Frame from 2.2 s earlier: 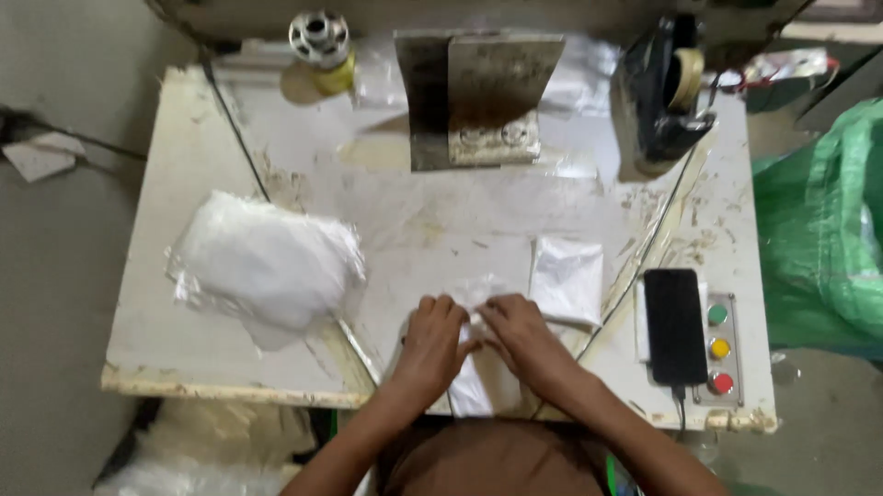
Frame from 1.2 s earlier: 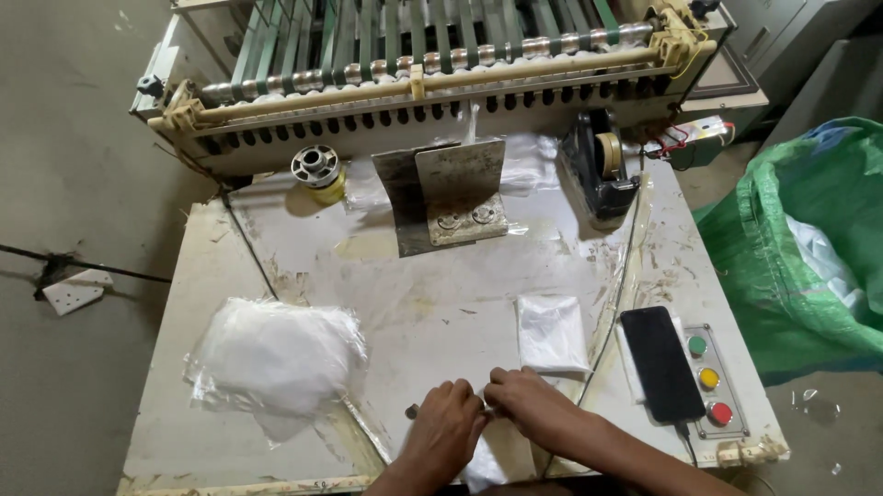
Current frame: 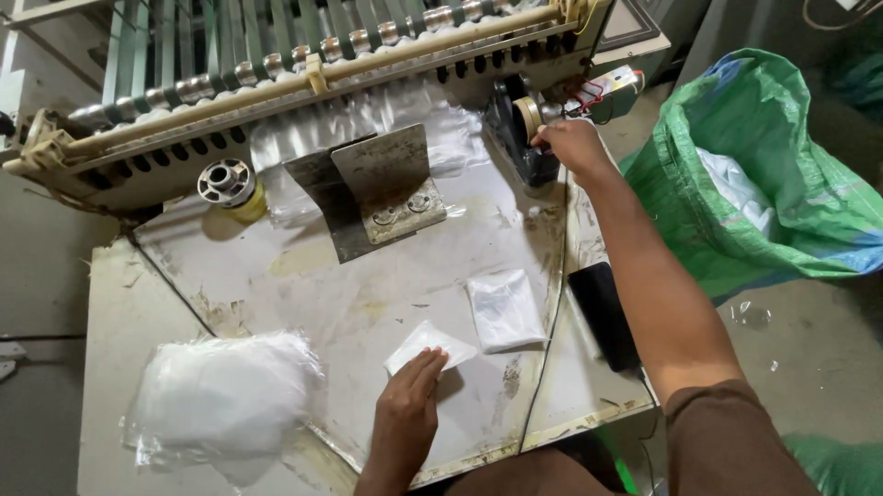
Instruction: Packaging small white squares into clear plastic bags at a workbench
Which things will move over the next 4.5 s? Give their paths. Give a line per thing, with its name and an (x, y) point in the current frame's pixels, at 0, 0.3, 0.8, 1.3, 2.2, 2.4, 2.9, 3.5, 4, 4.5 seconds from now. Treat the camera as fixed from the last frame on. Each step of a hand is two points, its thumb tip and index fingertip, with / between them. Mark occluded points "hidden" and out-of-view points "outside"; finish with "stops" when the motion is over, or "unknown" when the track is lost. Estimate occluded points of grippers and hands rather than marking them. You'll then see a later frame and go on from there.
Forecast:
white packet in clear bag: (429, 353) (439, 349) (465, 345) (494, 335) (720, 178) (786, 160) hidden hidden hidden hidden
white packet in clear bag: (505, 309) (505, 309) (505, 309) (505, 309) (757, 160) (804, 147) hidden hidden hidden hidden
stack of thin white plastic bags: (441, 141) (441, 141) (441, 141) (441, 141) (441, 141) (441, 141) (441, 141) (433, 137) (487, 158) (525, 272)
left hand: (432, 380)/(444, 353) (445, 374)/(454, 349) (481, 373)/(489, 353) (468, 319)/(484, 315) (474, 308)/(472, 266) (462, 312)/(470, 289) (419, 313)/(417, 296) (422, 311)/(423, 297) (433, 311)/(426, 301) (523, 263)/(530, 265)
right hand: (540, 128)/(534, 144) (549, 178)/(558, 194) (495, 365)/(500, 369) (511, 343)/(517, 328) (728, 196)/(729, 198) (771, 191)/(793, 197) (474, 156)/(489, 182) (425, 120)/(429, 124) (509, 181)/(511, 177) (615, 345)/(591, 335)

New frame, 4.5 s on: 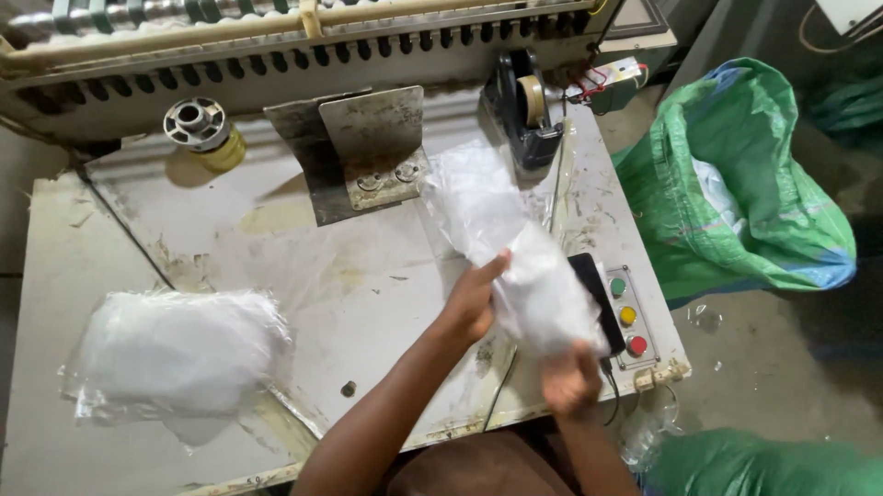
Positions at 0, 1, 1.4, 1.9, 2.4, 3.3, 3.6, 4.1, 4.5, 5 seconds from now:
stack of thin white plastic bags: (510, 255) (410, 368) (406, 358) (408, 343) (405, 342) (410, 332) (410, 338) (310, 298) (320, 314) (375, 315)
left hand: (512, 246)/(516, 249) (360, 386)/(359, 380) (354, 368)/(353, 361) (354, 359)/(354, 352) (349, 360)/(343, 355) (349, 347)/(340, 348) (356, 357)/(345, 359) (271, 312)/(267, 334) (311, 334)/(325, 343) (377, 319)/(389, 343)
right hand: (589, 336)/(567, 324) (454, 337)/(458, 337) (454, 336)/(455, 333) (457, 327)/(457, 321) (456, 326)/(461, 321) (476, 311)/(484, 307) (469, 318)/(464, 314) (477, 248)/(499, 278) (490, 224)/(525, 202) (378, 342)/(382, 304)

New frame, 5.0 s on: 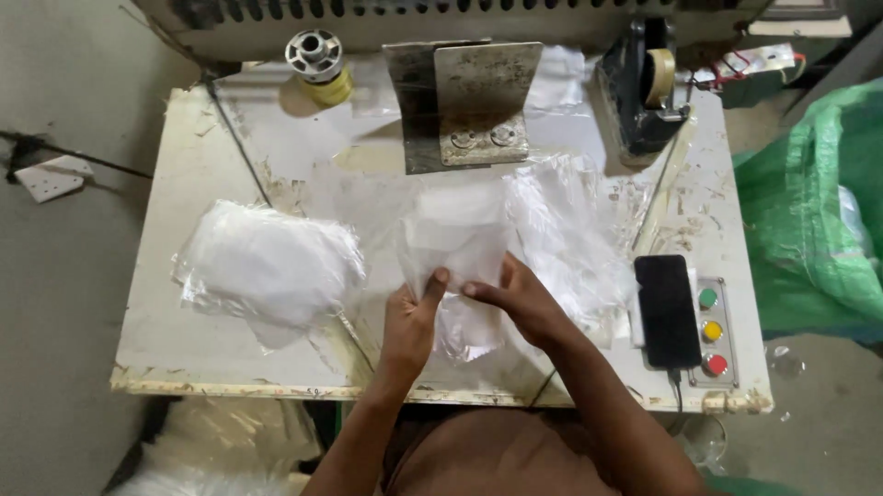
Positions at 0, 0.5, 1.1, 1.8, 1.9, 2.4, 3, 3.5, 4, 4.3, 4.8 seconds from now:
stack of thin white plastic bags: (455, 262) (490, 369) (468, 410) (486, 300) (466, 312) (508, 316) (479, 286) (438, 282) (469, 308) (463, 306) (455, 312)
clear plastic outer bag: hidden hidden hidden hidden hidden (308, 296) (414, 314) (424, 298) (472, 307) (475, 304) (462, 311)
left hand: (457, 266)/(462, 292) (454, 350)/(452, 339) (445, 407)/(472, 413) (449, 304)/(451, 292) (439, 290)/(432, 275) (350, 310)/(331, 305) (398, 330)/(410, 330) (432, 275)/(443, 275) (464, 318)/(447, 273) (466, 324)/(441, 280) (452, 326)/(436, 283)
right hand: (452, 289)/(459, 255) (517, 380)/(500, 338) (487, 436)/(455, 408) (498, 313)/(502, 312) (483, 324)/(496, 303) (503, 328)/(505, 307) (483, 299)/(474, 278) (453, 304)/(452, 291) (493, 301)/(492, 310) (498, 277)/(496, 270) (455, 338)/(459, 286)

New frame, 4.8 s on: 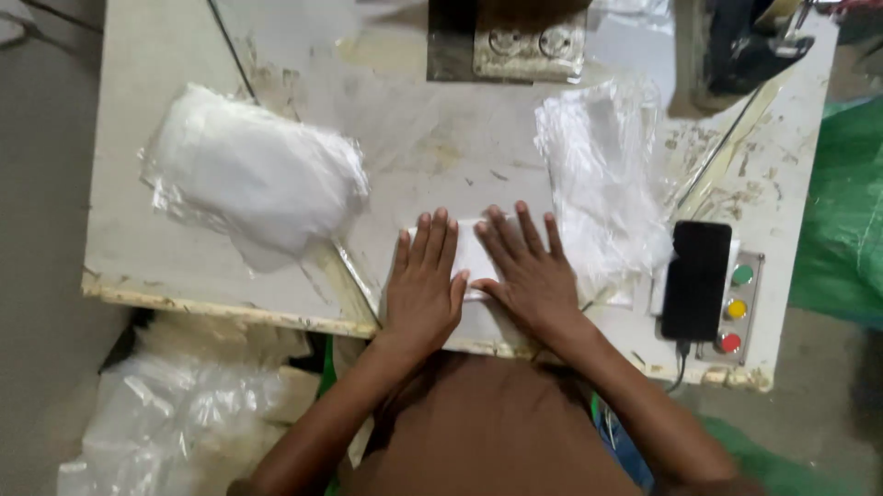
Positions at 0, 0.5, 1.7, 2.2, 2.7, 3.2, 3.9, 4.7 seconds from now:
stack of thin white plastic bags: (472, 258) (479, 287) (498, 254) (515, 255) (573, 290) (540, 296) stops
stack of thin white plastic bags: (604, 186) (604, 186) (604, 186) (604, 186) (604, 186) (599, 181) (616, 175) (480, 357)
clear plastic outer bag: (480, 258) (480, 270) (498, 254) (515, 255) (573, 290) (540, 296) stops
left hand: (466, 273)/(455, 223) (476, 276)/(463, 243) (472, 281)/(496, 262) (491, 279)/(511, 266) (559, 306)/(570, 293) (555, 218)/(531, 191) (623, 233)/(588, 166) (438, 385)/(446, 348)
right hand: (468, 285)/(479, 226) (494, 268)/(487, 237) outside/(837, 56) (749, 119)/(730, 135) (565, 301)/(579, 304) (621, 182)/(679, 132) (610, 198)/(624, 166) (533, 363)/(523, 299)

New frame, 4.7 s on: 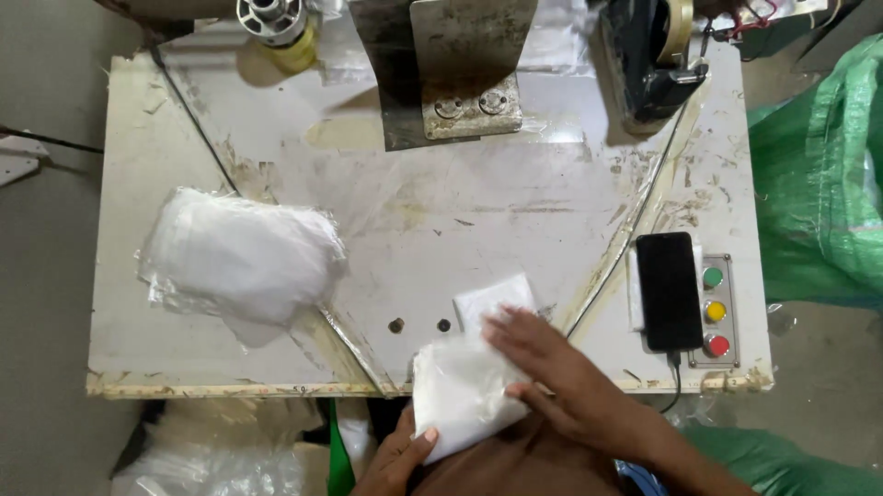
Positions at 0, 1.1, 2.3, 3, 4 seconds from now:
stack of thin white plastic bags: (466, 393) (451, 314) (394, 306) (371, 271) (455, 284)
clear plastic outer bag: hidden hidden (333, 295) (331, 277) (458, 283)
left hand: (432, 428)/(438, 390) (428, 319)/(410, 298) (355, 303)/(364, 294) (341, 269)/(360, 265) (451, 286)/(433, 244)
right hand: (507, 389)/(486, 329) (463, 344)/(461, 287) (408, 305)/(395, 288) (381, 302)/(388, 273) (455, 270)/(460, 282)

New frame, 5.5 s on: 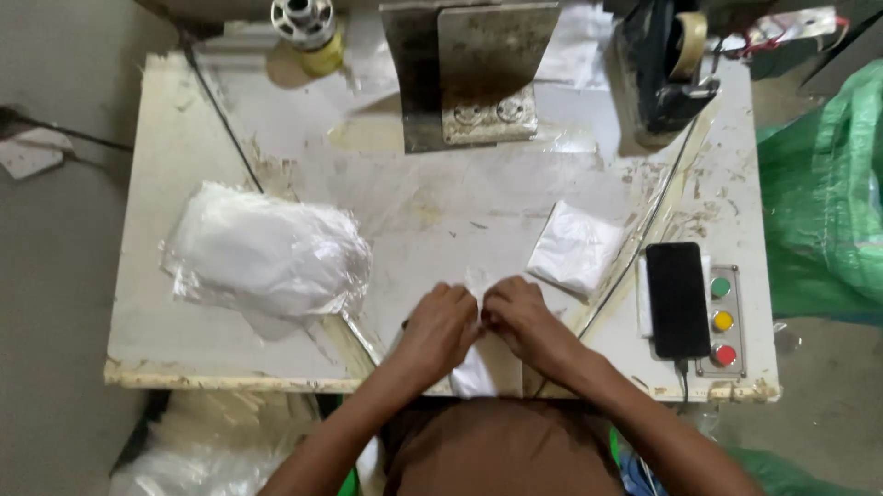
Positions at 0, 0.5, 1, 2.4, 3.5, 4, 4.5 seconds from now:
stack of thin white plastic bags: (575, 249) (575, 249) (575, 249) (575, 249) outside hidden hidden
stack of thin white plastic bags: (483, 358) (496, 374) (501, 304) (515, 302) outside hidden hidden
clear plastic outer bag: (575, 249) (575, 249) (575, 249) (575, 249) outside hidden hidden
clear plastic outer bag: (483, 344) (496, 374) (501, 304) (515, 302) outside hidden hidden
stack of thin white plastic bags: (573, 48) (573, 48) (573, 48) (573, 48) (573, 48) (573, 48) (547, 39)
left hand: (481, 329)/(471, 318) (489, 335)/(484, 340) (489, 306)/(487, 310) (519, 331)/(537, 317) (654, 336)/(675, 303) unknown
right hand: (486, 326)/(478, 311) (495, 331)/(499, 340) (503, 297)/(501, 287) (540, 342)/(541, 340) outside (626, 132)/(628, 112) (573, 29)/(572, 50)

